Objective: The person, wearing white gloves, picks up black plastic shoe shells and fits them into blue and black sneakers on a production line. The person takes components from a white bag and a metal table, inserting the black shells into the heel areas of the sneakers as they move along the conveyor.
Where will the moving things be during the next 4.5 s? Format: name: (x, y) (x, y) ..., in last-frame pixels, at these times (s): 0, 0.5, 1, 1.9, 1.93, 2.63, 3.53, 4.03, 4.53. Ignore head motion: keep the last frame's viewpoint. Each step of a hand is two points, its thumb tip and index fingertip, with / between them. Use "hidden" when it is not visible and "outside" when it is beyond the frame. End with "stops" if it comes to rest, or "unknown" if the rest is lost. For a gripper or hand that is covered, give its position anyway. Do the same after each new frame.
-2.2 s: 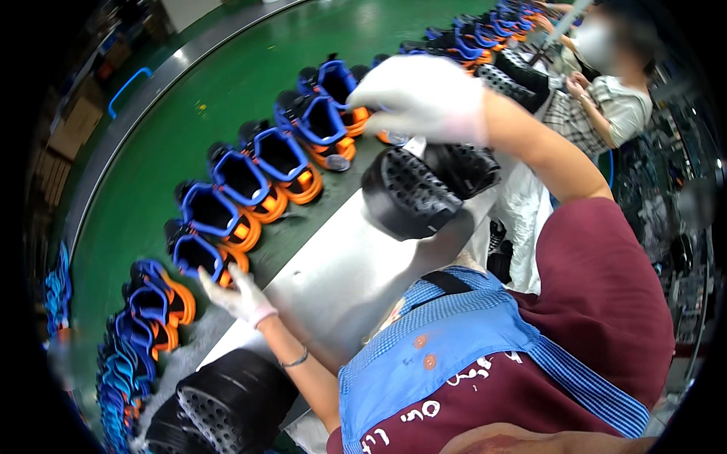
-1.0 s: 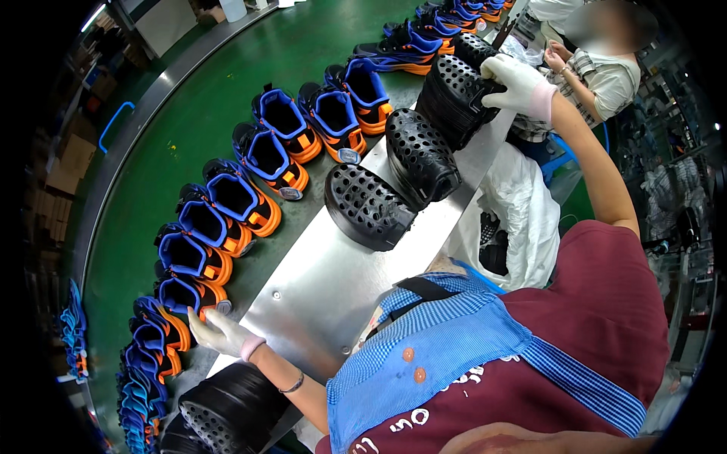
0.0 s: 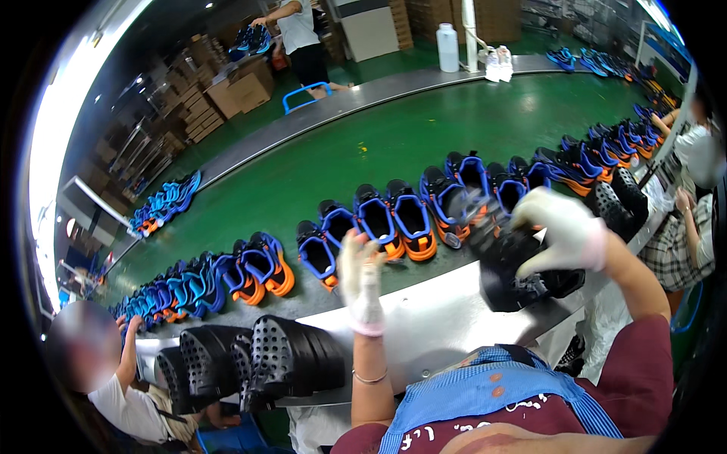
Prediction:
black perforated plastic shoe shell: (486, 221) (349, 298) (311, 250) hidden hidden hidden hidden hidden hidden
black perforated plastic shoe shell: (628, 191) (628, 191) (628, 191) (628, 191) (628, 191) (628, 191) (628, 191) (642, 178) (577, 162)
blue and black sneaker with orange heel: (340, 227) (340, 227) (340, 227) (340, 227) (340, 227) (342, 229) (364, 234) (359, 237) (382, 227)
blue and black sneaker with orange heel: (410, 219) (410, 219) (410, 219) (410, 219) (410, 219) (408, 207) (428, 209) stops
left hand: (365, 262)/(350, 234) (320, 283)/(329, 273) (343, 270)/(323, 266) (340, 271)/(320, 269) (339, 272)/(319, 270) (363, 256)/(340, 247) (378, 252)/(369, 244) (375, 259)/(355, 242) (390, 237)/(371, 221)
right hand: (529, 272)/(524, 224) (377, 309)/(384, 288) (334, 253)/(349, 238) (323, 258)/(319, 251) (323, 260)/(318, 253) (389, 251)/(395, 233) (637, 158)/(639, 145) (642, 195)/(648, 182) (590, 198)/(596, 170)

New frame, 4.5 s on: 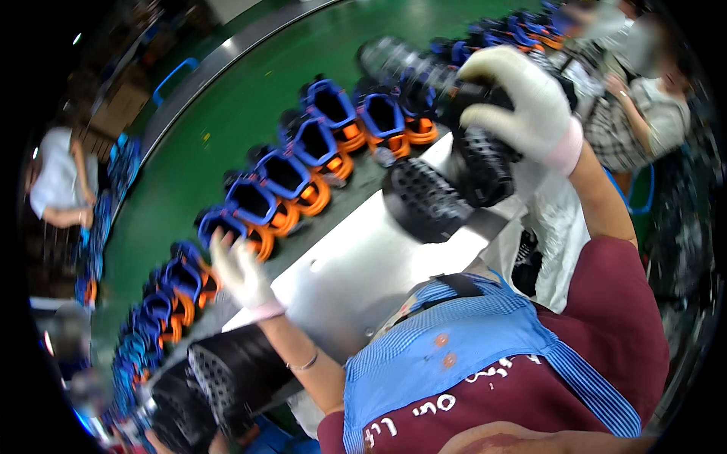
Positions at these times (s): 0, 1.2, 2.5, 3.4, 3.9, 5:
black perforated plastic shoe shell: (418, 75) (227, 240) hidden hidden hidden hidden
black perforated plastic shoe shell: (532, 89) (532, 89) (532, 89) (532, 89) (532, 89) (544, 79)
blue and black sneaker with orange heel: (229, 233) (212, 245) (215, 240) (210, 262) stops
blue and black sneaker with orange heel: (259, 204) (259, 204) (259, 204) (243, 208) (265, 192) (266, 204)
blue and black sneaker with orange heel: (290, 179) (290, 179) (290, 179) (274, 186) (294, 175) (294, 175)
left hand: (240, 242)/(218, 231) (259, 252)/(238, 251) (263, 237)/(262, 244) (283, 217)/(270, 223) (305, 205)/(280, 200) (275, 219)/(257, 212)
right hand: (470, 116)/(470, 74) (231, 228)/(242, 208) (212, 242)/(218, 239) (306, 211)/(305, 195) (385, 132)/(375, 117) (568, 102)/(569, 84)

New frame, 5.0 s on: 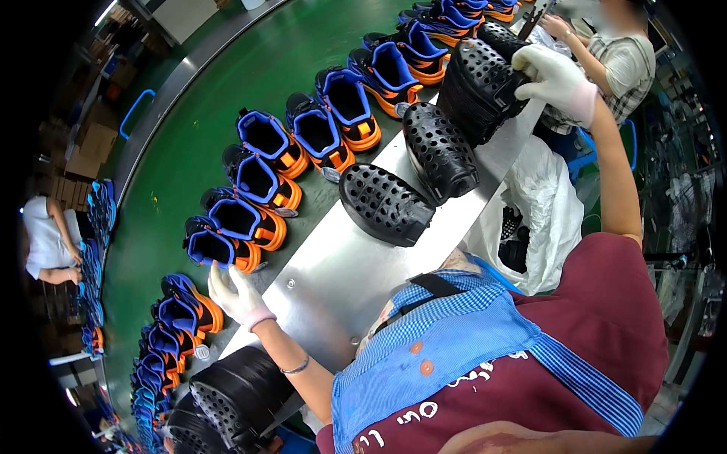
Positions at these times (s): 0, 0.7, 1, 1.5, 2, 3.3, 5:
black perforated plastic shoe shell: (488, 68) (433, 61) (273, 273) (236, 282) (210, 249) hidden hidden
black perforated plastic shoe shell: (502, 37) hidden hidden hidden hidden hidden outside
blue and black sneaker with orange heel: (222, 250) (216, 246) (216, 246) (216, 246) (207, 253) (200, 254) (192, 291)
left hand: (229, 267)/(214, 261) (228, 256)/(213, 245) (223, 258)/(237, 220) (200, 280)/(207, 266) (246, 253)/(235, 250) (243, 250)/(251, 260) (255, 212)/(224, 210)
right hand: (521, 91)/(521, 69) (491, 90)/(481, 53) (315, 273)/(287, 240) (253, 284)/(253, 258) (220, 243)/(226, 228) (207, 262)/(209, 255) (511, 16)/outside

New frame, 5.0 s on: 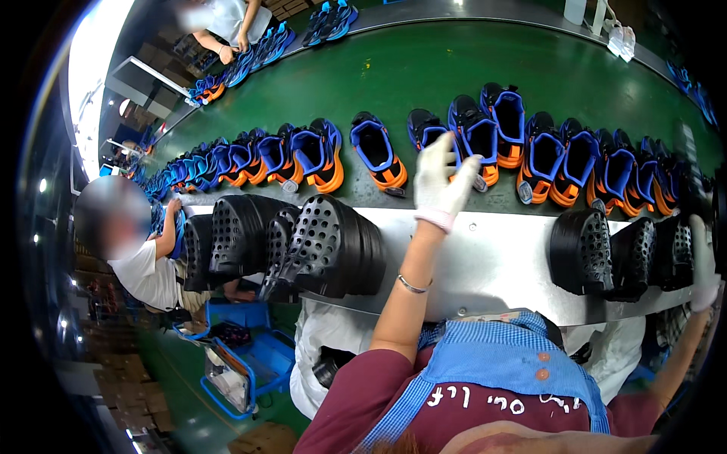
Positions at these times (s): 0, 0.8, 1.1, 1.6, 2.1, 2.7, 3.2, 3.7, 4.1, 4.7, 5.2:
black perforated plastic shoe shell: (691, 170) (440, 189) (444, 166) hidden hidden hidden hidden hidden hidden hidden hidden
blue and black sneaker with orange heel: (429, 136) (429, 136) (414, 149) (416, 146) (411, 142) (414, 149) (399, 150) (386, 158) stops
blue and black sneaker with orange heel: (475, 140) (475, 140) (475, 140) (475, 140) (475, 140) (475, 140) (475, 140) (441, 136) (487, 158) (485, 159) (475, 161)
blue and black sneaker with orange heel: (505, 123) (505, 123) (505, 123) (505, 123) (505, 123) (505, 123) (505, 123) (475, 123) (525, 144) (517, 143) (517, 143)
left hand: (474, 161)/(449, 136) (445, 190)/(454, 188) (443, 192)/(432, 173) (453, 185)/(443, 179) (454, 182)/(444, 187) (452, 187)/(447, 191) (420, 170)/(402, 158) (462, 166)/(453, 157) (512, 200)/(501, 202) (502, 193)/(484, 193) (491, 190)/(471, 193)
right hand: (701, 218)/(710, 195) (469, 205)/(485, 194) (463, 164)/(489, 160) (435, 165)/(440, 165) (432, 154)/(430, 152) (423, 146)/(427, 148) (462, 146)/(467, 142) (473, 160)/(479, 158) (539, 176)/(546, 172) (697, 212)/(698, 199) (686, 257)/(694, 244)

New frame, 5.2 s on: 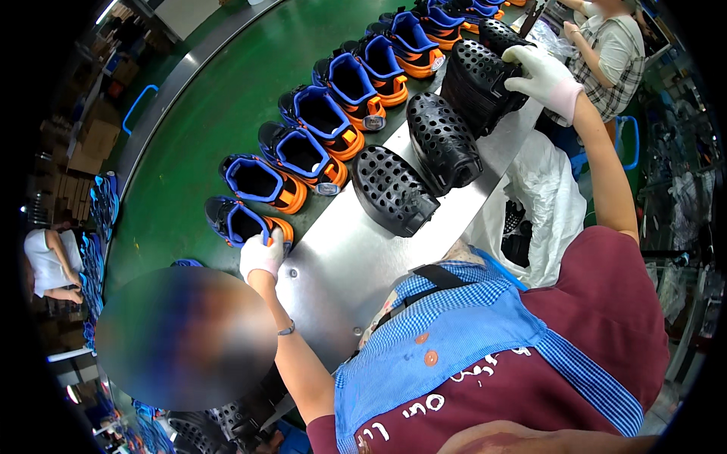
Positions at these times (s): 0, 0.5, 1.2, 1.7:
black perforated plastic shoe shell: (483, 68) (518, 48) (237, 276) (249, 220)
blue and black sneaker with orange heel: (247, 225) (240, 221) (202, 262) (234, 237)
left hand: (278, 230)/(272, 244) (281, 226)/(255, 217) (207, 273)/(203, 252) (228, 240)/(209, 241)
right hand: (511, 80)/(509, 59) (552, 67)/(541, 35) (269, 275)/(246, 242) (273, 217)/(284, 186)

